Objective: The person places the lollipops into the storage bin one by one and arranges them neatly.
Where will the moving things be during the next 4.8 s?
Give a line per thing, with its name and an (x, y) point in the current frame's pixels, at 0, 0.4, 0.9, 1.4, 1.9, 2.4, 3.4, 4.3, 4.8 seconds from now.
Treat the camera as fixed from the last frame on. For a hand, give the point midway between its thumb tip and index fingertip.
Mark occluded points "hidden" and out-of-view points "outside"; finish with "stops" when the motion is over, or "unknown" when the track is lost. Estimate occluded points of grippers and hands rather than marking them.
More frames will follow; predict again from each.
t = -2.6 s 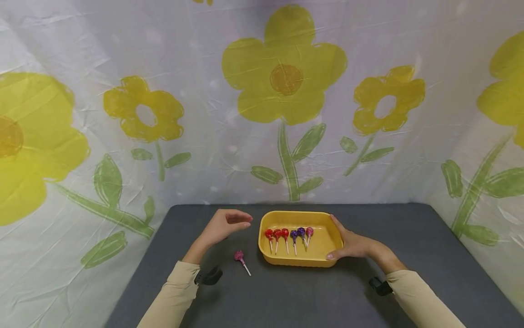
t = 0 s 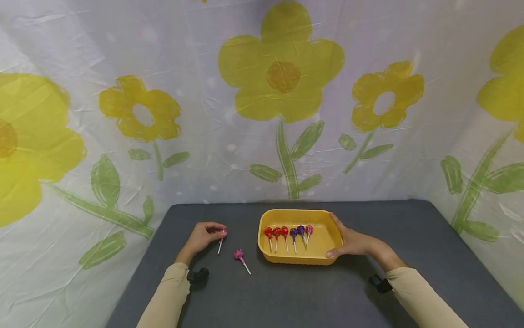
pink lollipop: (223, 237) (229, 224) (241, 212) (251, 206) (266, 200) (278, 194) (299, 202) (316, 216) (320, 220)
left hand: (222, 231) (229, 218) (241, 207) (252, 201) (266, 195) (276, 189) (296, 196) (313, 208) (317, 213)

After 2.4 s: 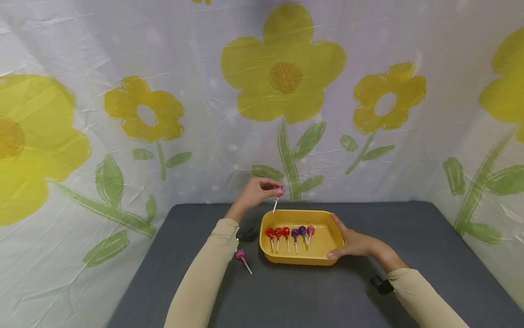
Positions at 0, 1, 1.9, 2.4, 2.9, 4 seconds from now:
pink lollipop: (279, 194) (301, 202) (317, 217) (322, 220) (324, 229) (324, 225)
left hand: (278, 189) (298, 197) (314, 209) (319, 213) (322, 224) (321, 219)

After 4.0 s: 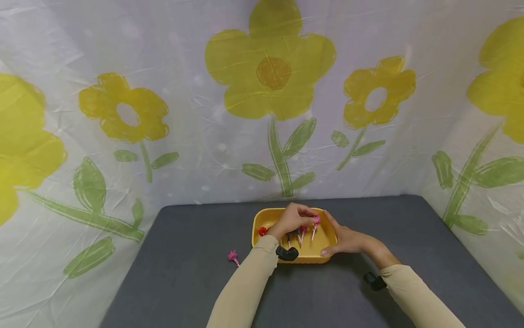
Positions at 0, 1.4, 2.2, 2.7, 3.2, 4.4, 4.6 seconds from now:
pink lollipop: (316, 223) (315, 235) stops
left hand: (313, 217) (315, 229) (312, 228) (305, 225) (299, 227) (294, 226) (290, 225)

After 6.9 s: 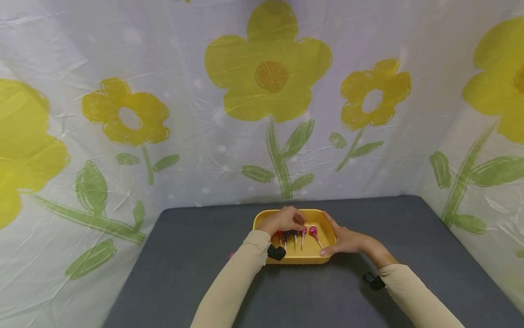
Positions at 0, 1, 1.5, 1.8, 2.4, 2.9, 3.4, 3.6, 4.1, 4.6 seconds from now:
pink lollipop: (231, 255) (231, 255) (231, 255) (231, 255) (231, 255) (231, 255) (236, 259) (235, 259) (233, 254) (246, 230)
left hand: (300, 225) (310, 226) (310, 226) (299, 218) (247, 222) (232, 247) (232, 254) (232, 254) (229, 248) (243, 226)

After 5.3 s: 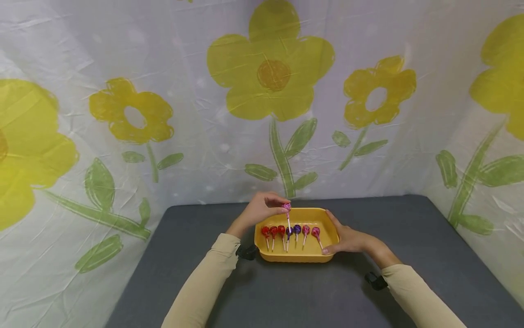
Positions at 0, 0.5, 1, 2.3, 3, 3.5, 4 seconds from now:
pink lollipop: (287, 211) (305, 205) (314, 211) (323, 228) (323, 232) stops
left hand: (284, 207) (300, 200) (309, 207) (320, 224) (321, 227) (320, 229) (315, 229)

